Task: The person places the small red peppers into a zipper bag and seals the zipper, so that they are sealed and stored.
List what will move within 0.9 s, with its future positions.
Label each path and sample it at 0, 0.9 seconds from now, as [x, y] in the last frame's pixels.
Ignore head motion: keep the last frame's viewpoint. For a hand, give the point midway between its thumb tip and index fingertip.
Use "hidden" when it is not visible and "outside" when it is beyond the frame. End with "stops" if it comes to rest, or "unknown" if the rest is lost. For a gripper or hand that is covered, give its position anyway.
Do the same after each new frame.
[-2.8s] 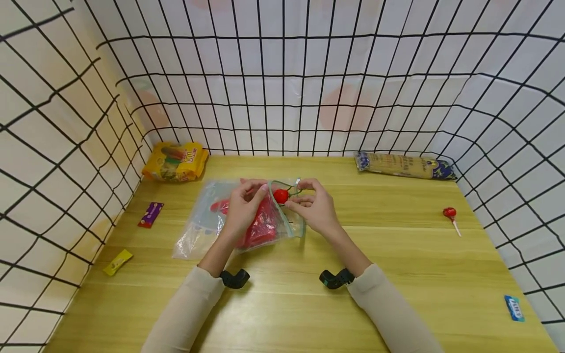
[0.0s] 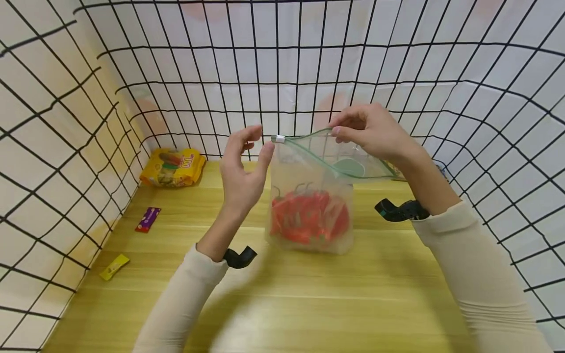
right hand: [334, 131] [315, 145]

